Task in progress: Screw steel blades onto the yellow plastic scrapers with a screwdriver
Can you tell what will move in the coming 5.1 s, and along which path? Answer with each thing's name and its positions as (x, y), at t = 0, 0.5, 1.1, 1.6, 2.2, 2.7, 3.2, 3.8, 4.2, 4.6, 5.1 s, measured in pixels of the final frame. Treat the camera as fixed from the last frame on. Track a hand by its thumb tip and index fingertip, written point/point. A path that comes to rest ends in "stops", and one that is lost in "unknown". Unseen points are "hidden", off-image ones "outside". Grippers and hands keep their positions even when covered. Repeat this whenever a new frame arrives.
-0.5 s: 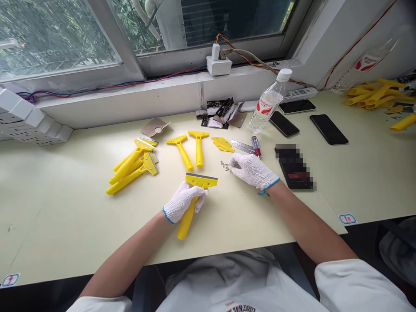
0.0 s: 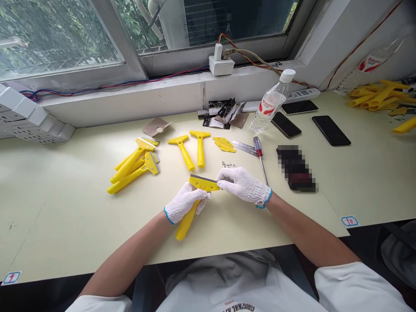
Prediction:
yellow plastic scraper: (194, 206) (193, 206) (193, 207) (192, 208) (190, 199) (195, 186) (203, 157) (194, 156) stops
yellow plastic scraper: (134, 175) (134, 175) (134, 175) (134, 175) (134, 175) (134, 175) (132, 176) (140, 172) (196, 200) (194, 206) (201, 215)
red-handled screwdriver: (261, 160) (261, 160) (261, 160) (261, 160) (261, 160) (261, 160) (261, 160) (261, 160) (262, 160) (278, 157) (262, 158)
steel scraper blade: (203, 178) (205, 178) (246, 146) (246, 148) hidden hidden hidden hidden hidden hidden hidden
yellow plastic clamp plate: (203, 184) (204, 185) (203, 184) (203, 185) (215, 151) stops
left hand: (208, 195)/(210, 198) (208, 195)/(211, 197) (209, 195)/(212, 192) (208, 194)/(213, 193) (196, 198)/(189, 177) (199, 181)/(191, 176) (151, 171)/(146, 160) (160, 165)/(156, 156) (205, 184)/(206, 185) (212, 198)/(212, 187) (215, 193)/(223, 206)
right hand: (219, 183)/(221, 187) (221, 179)/(222, 183) (257, 150)/(258, 153) (220, 180)/(222, 186) (236, 154)/(233, 150) (199, 211)/(194, 200) (204, 185)/(203, 168) (219, 171)/(216, 165) (256, 149)/(262, 144) (277, 141)/(273, 140) (274, 141)/(276, 141)

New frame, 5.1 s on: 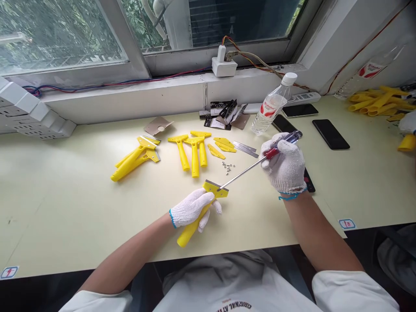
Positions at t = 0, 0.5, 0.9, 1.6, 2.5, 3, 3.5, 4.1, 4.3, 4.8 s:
red-handled screwdriver: (263, 159) (259, 160) (257, 160) (250, 172) (247, 167) (243, 168) (243, 184) (170, 166) stops
left hand: (215, 193)/(222, 206) (215, 190)/(219, 192) (215, 189)/(219, 190) (215, 188)/(216, 192) (215, 192)/(216, 195) (214, 190)/(216, 194) (216, 191)/(217, 195) (215, 189)/(217, 193) (216, 189)/(218, 193) (216, 201)/(216, 212)
right hand: (275, 143)/(277, 143) (269, 148)/(275, 146) (267, 149)/(273, 146) (261, 171)/(270, 159) (264, 166)/(256, 170) (243, 157)/(256, 159) (253, 200)/(255, 207) (203, 179)/(207, 180) (202, 181)/(207, 185) (190, 181)/(187, 183)

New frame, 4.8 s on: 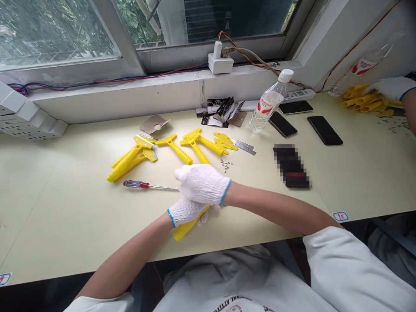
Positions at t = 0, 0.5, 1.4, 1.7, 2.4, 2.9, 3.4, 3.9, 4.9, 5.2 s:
red-handled screwdriver: (150, 186) (178, 177) (253, 151) (250, 152) (247, 163) (241, 168) (241, 163) (245, 166) (249, 163) (248, 169)
left hand: (215, 199)/(215, 210) (216, 197)/(213, 208) (214, 188)/(216, 190) stops

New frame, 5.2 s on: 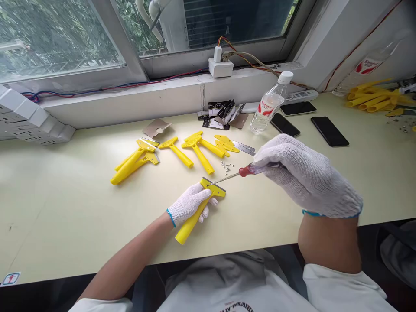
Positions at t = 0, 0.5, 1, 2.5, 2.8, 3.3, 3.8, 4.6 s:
yellow plastic scraper: (198, 211) (198, 210) (198, 210) (202, 213) (200, 214) (200, 211) (201, 206) (202, 199)
red-handled screwdriver: (246, 172) (248, 165) (251, 165) (263, 154) (268, 161) stops
left hand: (213, 191)/(215, 193) (212, 190)/(214, 192) (212, 191)/(213, 192) (216, 197)/(221, 198) (216, 198)/(222, 187) (215, 195)/(219, 183) (213, 194)/(210, 177) (206, 197)/(211, 185)
right hand: (261, 170)/(256, 172) (261, 157)/(264, 161) (256, 151)/(264, 149) (235, 155)/(233, 153) (214, 170)/(204, 184) (215, 172)/(212, 181) (214, 191)/(210, 187) (218, 175)/(211, 173)

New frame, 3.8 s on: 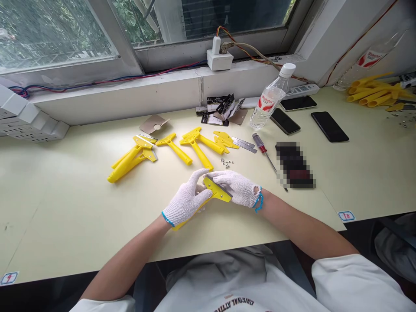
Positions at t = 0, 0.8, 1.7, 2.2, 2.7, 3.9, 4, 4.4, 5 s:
yellow plastic scraper: (200, 204) (202, 196) (201, 201) (198, 201) (200, 198) (193, 194) (193, 194) (197, 198) (195, 202)
left hand: (212, 191)/(209, 174) (205, 195)/(210, 182) (214, 191)/(211, 182) (213, 190)/(210, 186) (212, 187)/(209, 182) (204, 181)/(206, 181) (204, 181)/(206, 181) (206, 186)/(207, 187) (209, 190)/(206, 186)
right hand: (213, 189)/(210, 184) (217, 172)/(211, 170) (213, 179)/(213, 178) (213, 183)/(216, 192) (214, 178)/(215, 177) (231, 165)/(229, 169) (236, 163)/(235, 166) (231, 163)/(229, 163) (210, 191)/(207, 191)

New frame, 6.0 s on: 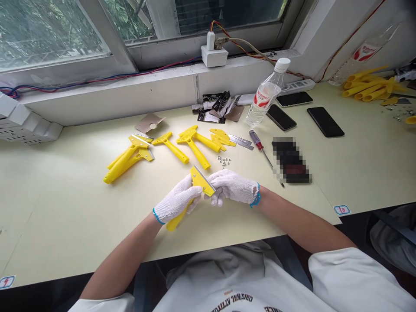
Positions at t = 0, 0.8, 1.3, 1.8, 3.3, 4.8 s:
red-handled screwdriver: (265, 154) (265, 154) (265, 154) (265, 154) (255, 151) (238, 157)
left hand: (204, 188)/(202, 190) (203, 191)/(198, 209) (201, 184)/(201, 195) (191, 173)/(211, 175) (207, 185)/(209, 189) (197, 180)/(194, 184)
right hand: (209, 187)/(204, 191) (203, 195)/(203, 191) (217, 180)/(217, 181) (228, 161)/(229, 163) (261, 143)/(262, 139) (251, 139)/(255, 152)

